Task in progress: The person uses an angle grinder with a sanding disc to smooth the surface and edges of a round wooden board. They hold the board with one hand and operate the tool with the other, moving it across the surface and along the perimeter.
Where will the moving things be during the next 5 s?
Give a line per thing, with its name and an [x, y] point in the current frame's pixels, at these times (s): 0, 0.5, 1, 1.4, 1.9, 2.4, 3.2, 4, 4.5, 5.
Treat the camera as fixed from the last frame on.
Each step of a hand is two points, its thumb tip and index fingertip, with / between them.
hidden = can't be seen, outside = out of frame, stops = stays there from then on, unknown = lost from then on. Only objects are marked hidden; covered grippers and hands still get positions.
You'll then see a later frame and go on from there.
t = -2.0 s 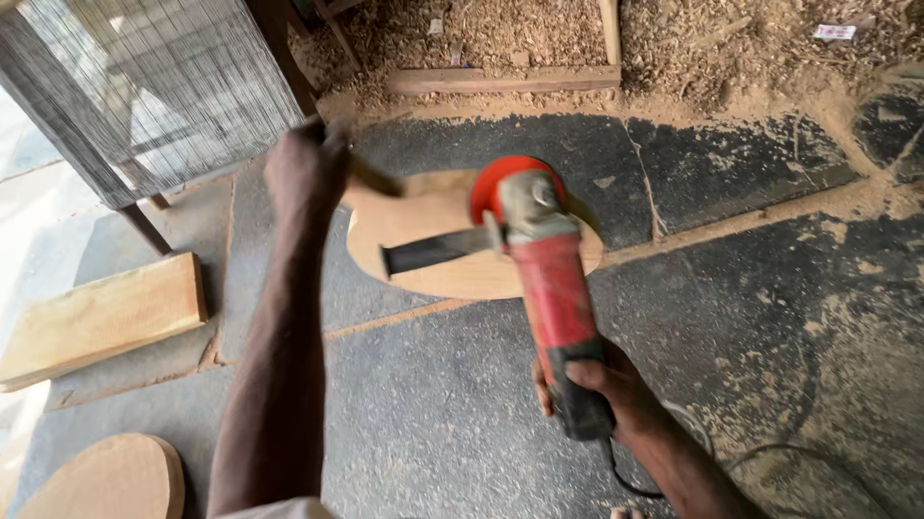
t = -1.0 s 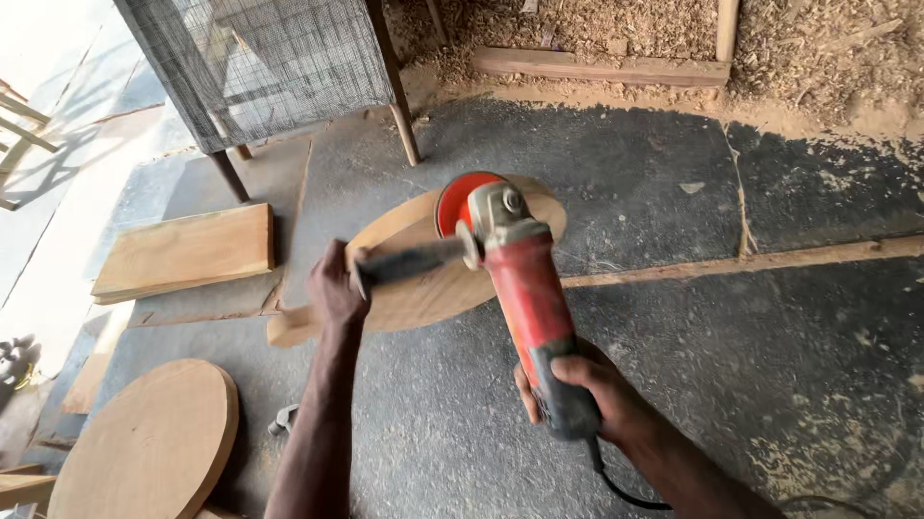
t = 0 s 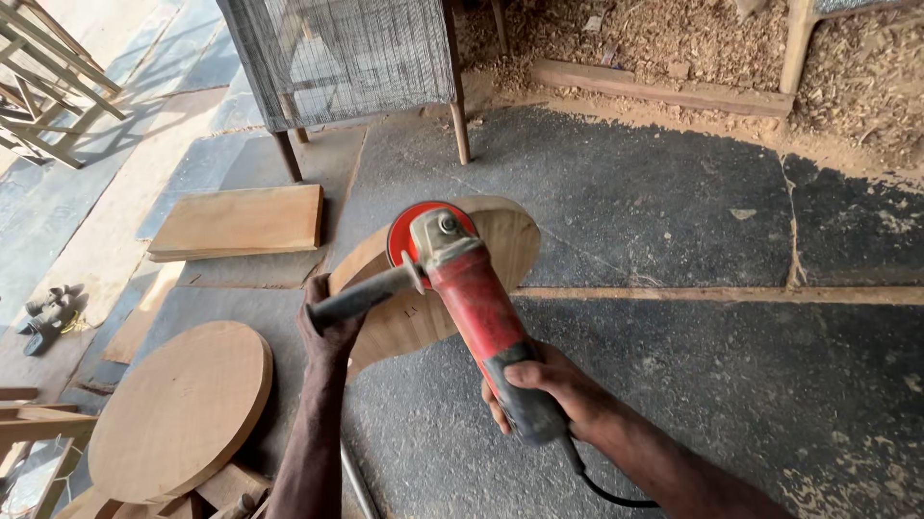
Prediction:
red angle grinder: [476, 306] [613, 329] [626, 401] [614, 421] [766, 414] [649, 370] [551, 315] [823, 355] [559, 295] [690, 303]
round wooden board with handle: [427, 284] [428, 298] [452, 331] [448, 333] [463, 287] [406, 311] [416, 312] [559, 226] [563, 243] [528, 261]
left hand: [370, 291]/[338, 279] [345, 311]/[322, 300] [403, 340]/[365, 294] [394, 346]/[363, 278] [464, 242]/[422, 234] [351, 302]/[320, 305] [374, 305]/[339, 306] [493, 210]/[445, 203] [474, 250]/[442, 232] [473, 262]/[435, 243]
right hand: [515, 373]/[492, 360] [658, 378]/[593, 370] [696, 478]/[643, 460] [693, 474]/[641, 472] [802, 493]/[726, 471] [697, 442]/[650, 437] [588, 351]/[535, 352] [838, 465]/[768, 409] [603, 395]/[575, 359] [731, 391]/[662, 365]

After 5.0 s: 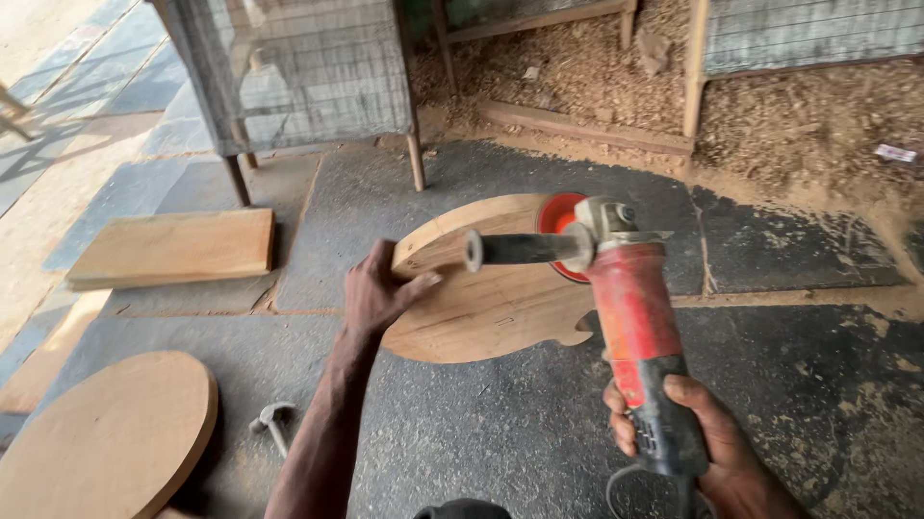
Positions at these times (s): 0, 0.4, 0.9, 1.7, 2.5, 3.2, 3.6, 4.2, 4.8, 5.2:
red angle grinder: [635, 314] [591, 360] [575, 348] [651, 380] [568, 351] [679, 358] [704, 376] [588, 352] [608, 345] [670, 319]
round wooden board with handle: [488, 281] [476, 299] [479, 301] [462, 315] [425, 335] [444, 361] [448, 320] [451, 325] [461, 322] [483, 323]
left hand: [436, 283]/[397, 266] [420, 311]/[383, 297] [413, 306]/[376, 294] [413, 298]/[372, 289] [357, 340]/[326, 336] [461, 325]/[438, 315] [428, 287]/[391, 266] [412, 344]/[382, 328] [418, 342]/[393, 320] [421, 341]/[391, 303]
right hand: [673, 388]/[614, 371] [626, 437]/[591, 417] [609, 426]/[569, 421] [696, 446]/[642, 445] [605, 404]/[550, 398] [716, 420]/[656, 397] [733, 446]/[671, 410] [642, 429]/[604, 427] [678, 421]/[644, 420] [719, 383]/[663, 376]

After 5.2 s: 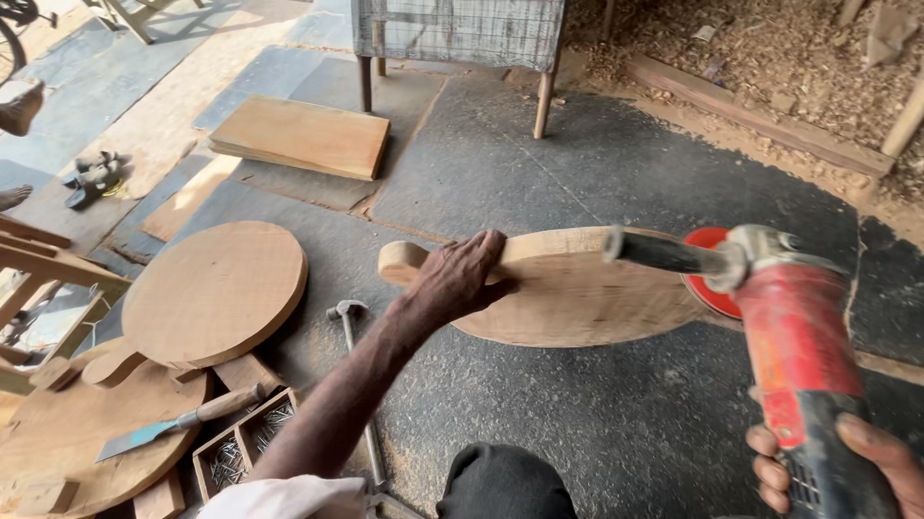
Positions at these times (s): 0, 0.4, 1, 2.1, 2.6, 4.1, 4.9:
red angle grinder: [797, 346] [764, 359] [702, 353] [592, 284] [680, 340] [523, 362] [548, 372]
round wooden board with handle: [577, 288] [573, 273] [590, 279] [527, 276] [505, 281] [469, 334] [456, 348]
left hand: [510, 288]/[491, 243] [411, 215]/[417, 235] [424, 201]/[432, 222] [446, 251]/[424, 228] [383, 253]/[386, 259] [377, 352]/[362, 320] [368, 351]/[349, 330]
right hand: [841, 431]/[763, 405] [789, 472]/[740, 422] [746, 442]/[682, 426] [627, 349]/[587, 344] [722, 386]/[646, 370] [571, 425]/[527, 420] [595, 433]/[547, 431]

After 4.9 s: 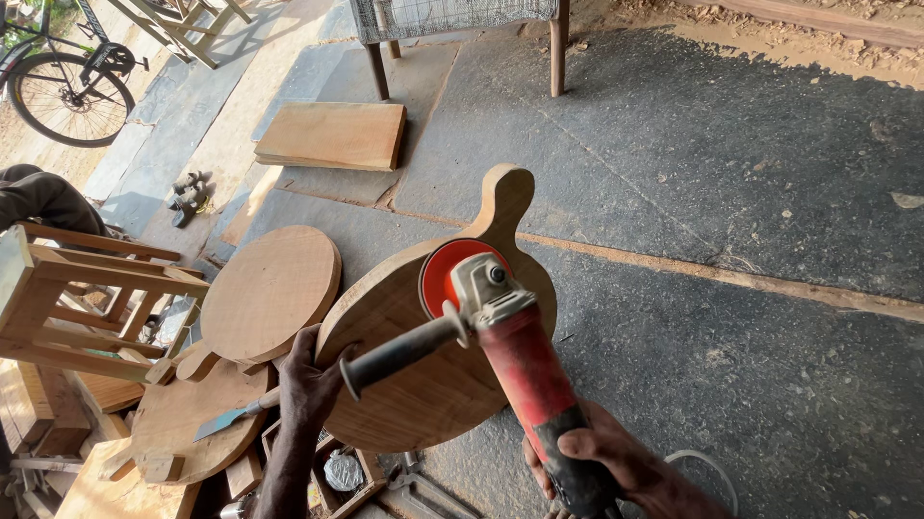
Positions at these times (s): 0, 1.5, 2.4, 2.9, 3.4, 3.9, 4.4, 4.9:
red angle grinder: [523, 368] outside [714, 497] [763, 388] [607, 442] [707, 364] [609, 264] [637, 289]
round wooden board with handle: [436, 343] [580, 271] [626, 289] [626, 289] [626, 289] [621, 289] [643, 295] [625, 309]
left hand: [355, 350]/[336, 330] [655, 174]/[613, 155] [592, 283]/[569, 265] [701, 303]/[682, 291] [544, 415]/[527, 396] [574, 433]/[549, 382] [532, 413]/[518, 366] [562, 288]/[559, 274]
right hand: [564, 436]/[528, 429] outside outside [756, 443]/[715, 433] [615, 504]/[607, 486] [706, 410]/[691, 413] [616, 306]/[611, 316] [648, 319]/[642, 336]

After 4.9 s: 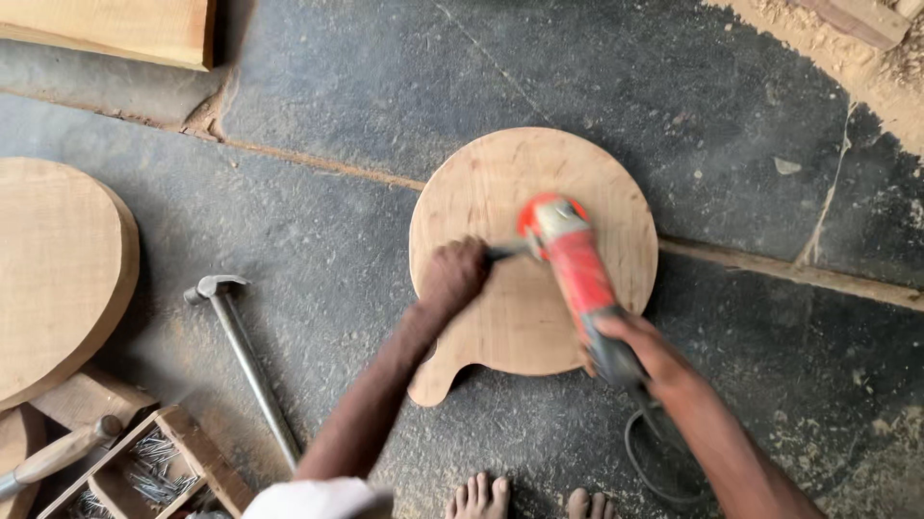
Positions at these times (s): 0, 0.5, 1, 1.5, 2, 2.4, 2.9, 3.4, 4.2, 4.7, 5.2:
red angle grinder: [580, 274] [668, 214] [629, 195] [693, 292] [654, 164] [679, 276] [600, 405] [731, 397] [679, 410] [501, 444] [612, 434]
left hand: [485, 258]/[480, 242] [555, 190]/[551, 191] [511, 175]/[508, 179] [566, 253]/[561, 256] [534, 162]/[529, 164] [563, 249]/[560, 250] [495, 378]/[475, 379] [607, 328]/[599, 329] [584, 361]/[576, 359] [407, 442]/[400, 444] [512, 415]/[510, 413]
right hand: [599, 318]/[582, 323] [692, 255]/[674, 263] [653, 229]/[627, 243] [710, 348]/[676, 349] [681, 188]/[660, 213] [696, 326]/[677, 329] [626, 467]/[598, 431] [746, 460]/[707, 454] [704, 475]/[679, 464] [529, 504]/[512, 467] [640, 495]/[620, 475]

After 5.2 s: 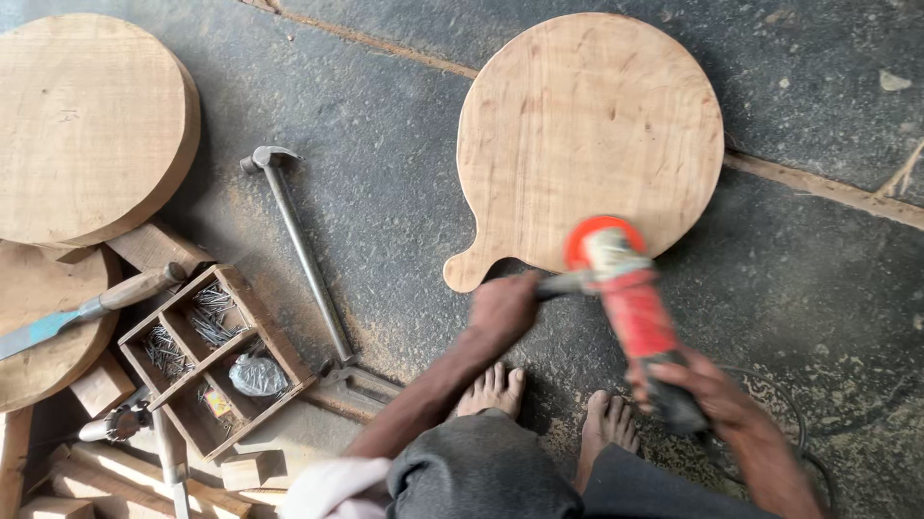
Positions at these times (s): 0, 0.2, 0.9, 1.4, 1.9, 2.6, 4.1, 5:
red angle grinder: [635, 314] [544, 304] [679, 268] [894, 344] [675, 208] [855, 347] outside outside
round wooden board with handle: [591, 144] [591, 144] [592, 151] [766, 72] outside stops
thick round wooden board with handle: [79, 127] [79, 127] [79, 127] [79, 127] [79, 127] [85, 156] [680, 268] [653, 271]
left hand: [534, 292]/[532, 292] [453, 306]/[446, 303] [494, 303]/[470, 240] [634, 187]/[626, 181] [169, 215]/[148, 234] [98, 122]/[117, 146] [728, 377]/[768, 357] [702, 382]/[738, 344]
right hand: [658, 366]/[637, 356] [570, 355]/[557, 331] [676, 313]/[649, 311] [764, 345]/[721, 322] [392, 416]/[387, 404] [840, 406]/[803, 379] outside outside

